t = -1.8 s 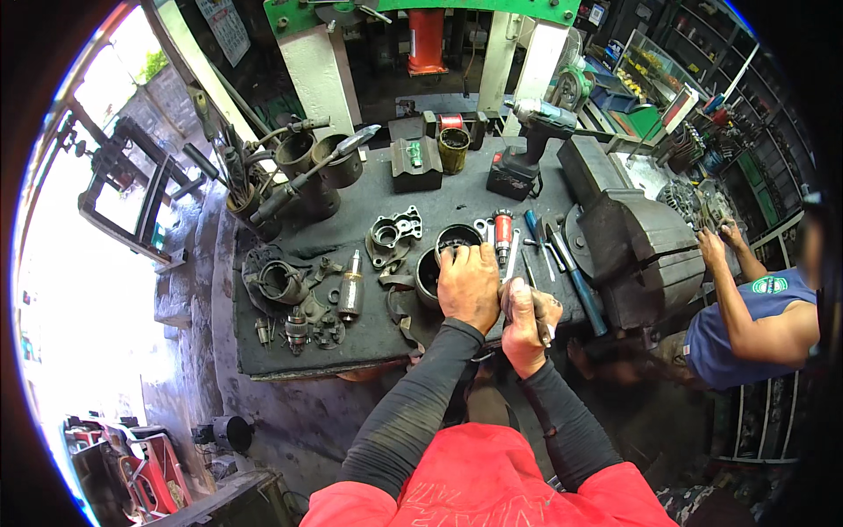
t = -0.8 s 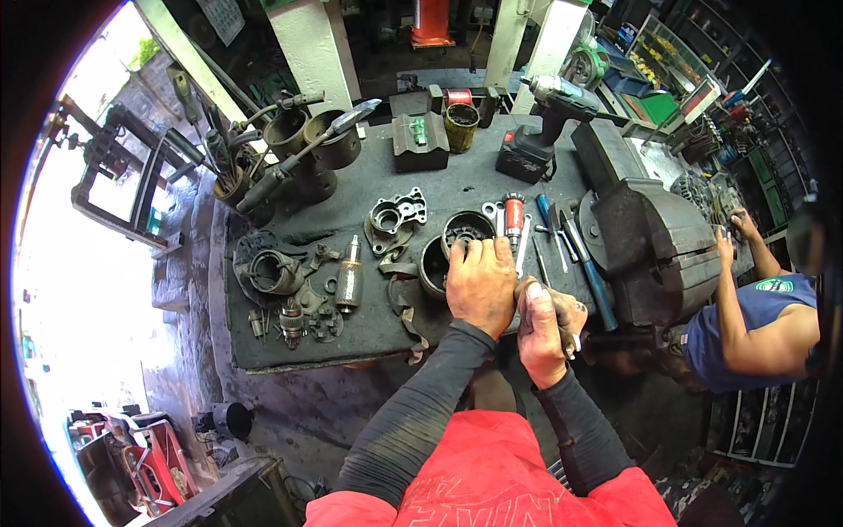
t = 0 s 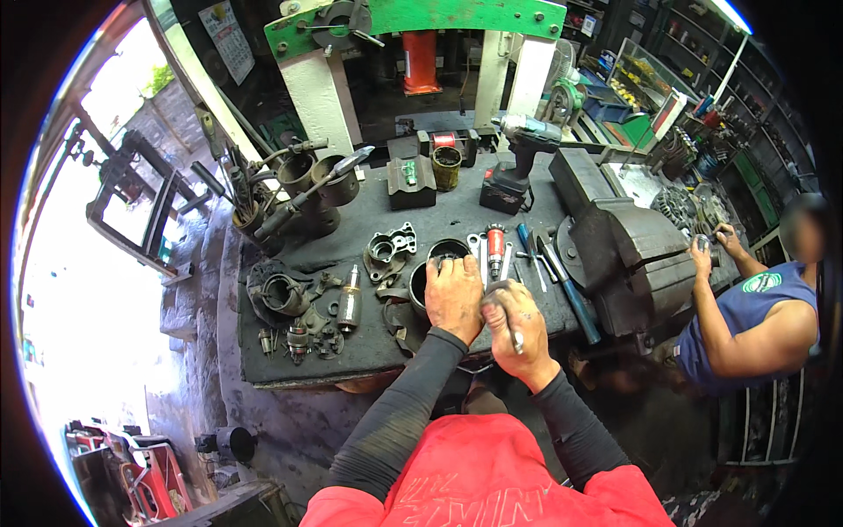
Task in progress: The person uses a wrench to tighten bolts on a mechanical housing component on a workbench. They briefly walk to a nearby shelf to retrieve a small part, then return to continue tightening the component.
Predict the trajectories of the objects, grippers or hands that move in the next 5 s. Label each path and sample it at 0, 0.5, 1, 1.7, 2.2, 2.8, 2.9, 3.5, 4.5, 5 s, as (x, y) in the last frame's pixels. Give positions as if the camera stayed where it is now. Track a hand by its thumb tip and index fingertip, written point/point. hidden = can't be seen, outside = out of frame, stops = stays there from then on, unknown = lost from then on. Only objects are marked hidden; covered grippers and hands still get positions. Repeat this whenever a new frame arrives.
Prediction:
gray metal starter motor housing: (449, 254) (437, 292) (436, 298) (439, 309) (425, 304) (417, 297) (417, 298) (419, 304) stops
silver combination wrench: (516, 337) (527, 253) (521, 252) (529, 264) stops
left hand: (477, 292)/(467, 265) (470, 315)/(449, 275) (480, 306)/(459, 271) (472, 315)/(438, 271) (467, 308)/(419, 259) (450, 313)/(411, 272) (442, 317)/(409, 275) (446, 319)/(422, 288) (440, 298)/(432, 291) (443, 288)/(434, 287)
right hand: (486, 302)/(490, 304) (528, 271)/(538, 266) (530, 270)/(534, 252) (524, 319)/(528, 317) (517, 317)/(521, 314) (448, 327)/(467, 279) (441, 325)/(464, 277) (457, 317)/(462, 261) (466, 306)/(455, 260) (467, 308)/(454, 259)

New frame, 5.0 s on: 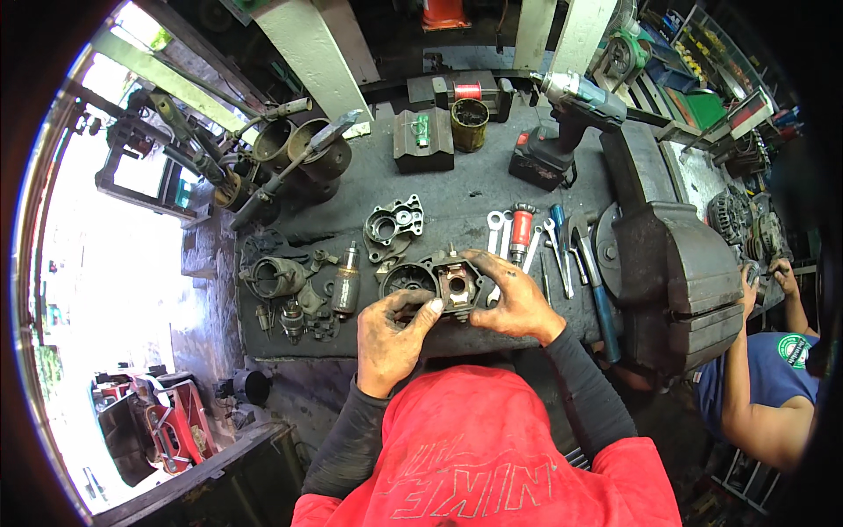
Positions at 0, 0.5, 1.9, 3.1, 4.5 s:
gray metal starter motor housing: (433, 287) (442, 295) (428, 277) (431, 265) (431, 265)
left hand: (440, 305)/(433, 295) (433, 356)/(388, 271) (420, 315)/(417, 232) (297, 293)/(307, 273) (435, 377)/(431, 359)
right hand: (472, 316)/(464, 255) (467, 332)/(469, 271) (538, 338)/(538, 333) (529, 328)/(537, 315) (566, 404)/(571, 391)

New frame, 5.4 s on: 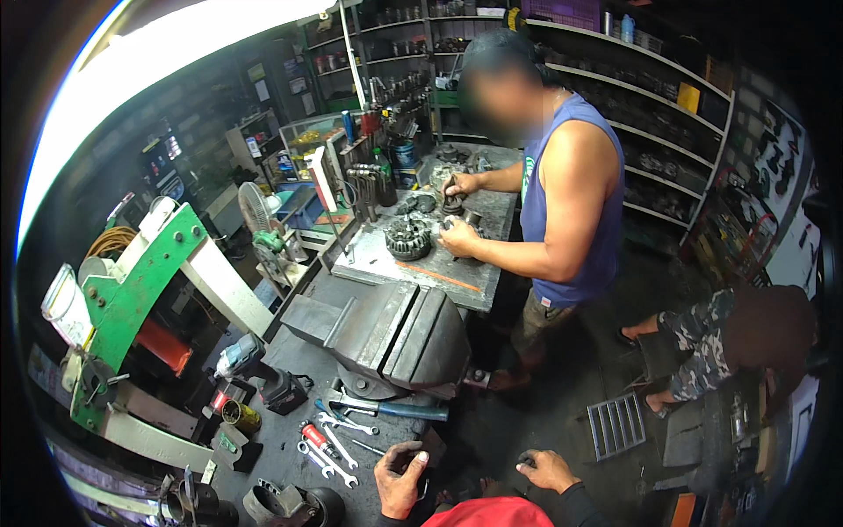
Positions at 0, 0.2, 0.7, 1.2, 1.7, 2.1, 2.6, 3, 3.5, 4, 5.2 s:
gray metal starter motor housing: (277, 505) (277, 505) (277, 505) (277, 505) (277, 505) (277, 505) (277, 505) (277, 505) (286, 508) (286, 509) (298, 507)
orange hacksaw blade: (437, 275) (437, 275) (437, 275) (437, 275) (447, 277) (452, 253) (330, 502) (321, 469) (326, 474) (323, 464) (338, 465)
left hand: (425, 455)/(419, 447) (427, 458)/(422, 449) (410, 460)/(406, 453) (377, 467)/(369, 464) (390, 488)/(382, 490) (388, 456)/(380, 454) (343, 482)/(363, 481) outside/(242, 518) (240, 496)/(251, 493) (244, 500)/(252, 495) (257, 500)/(257, 494)
right hand: (518, 467)/(522, 460) (525, 485)/(531, 478) (514, 447)/(519, 442) (472, 302)/(476, 292) (478, 296)/(481, 286) (503, 283)/(504, 275) (398, 493)/(376, 471) (341, 469)/(331, 462) (319, 496)/(321, 491) (312, 485)/(313, 481) (332, 483)/(326, 475)

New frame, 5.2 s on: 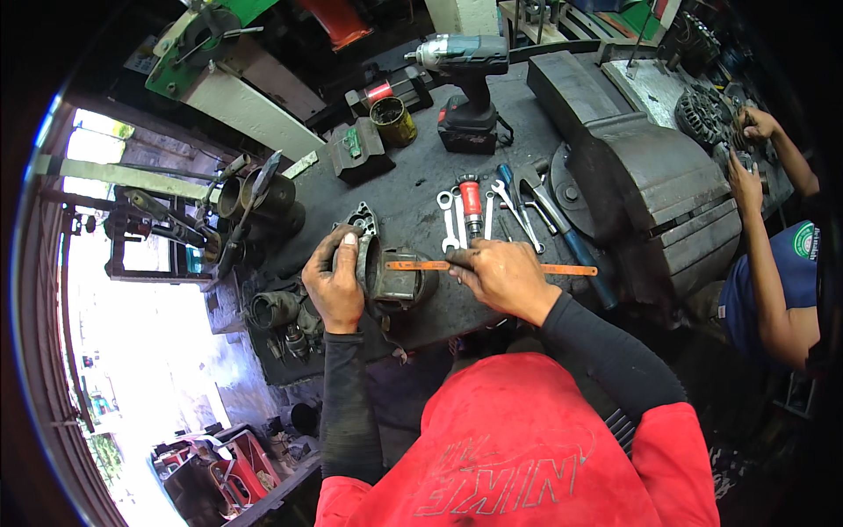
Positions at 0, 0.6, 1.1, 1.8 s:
orange hacksaw blade: (491, 267) (486, 293) (487, 275) (488, 289)
right hand: (457, 274)/(457, 259) (453, 299)/(432, 285) (452, 278)/(435, 259) (454, 294)/(433, 281)

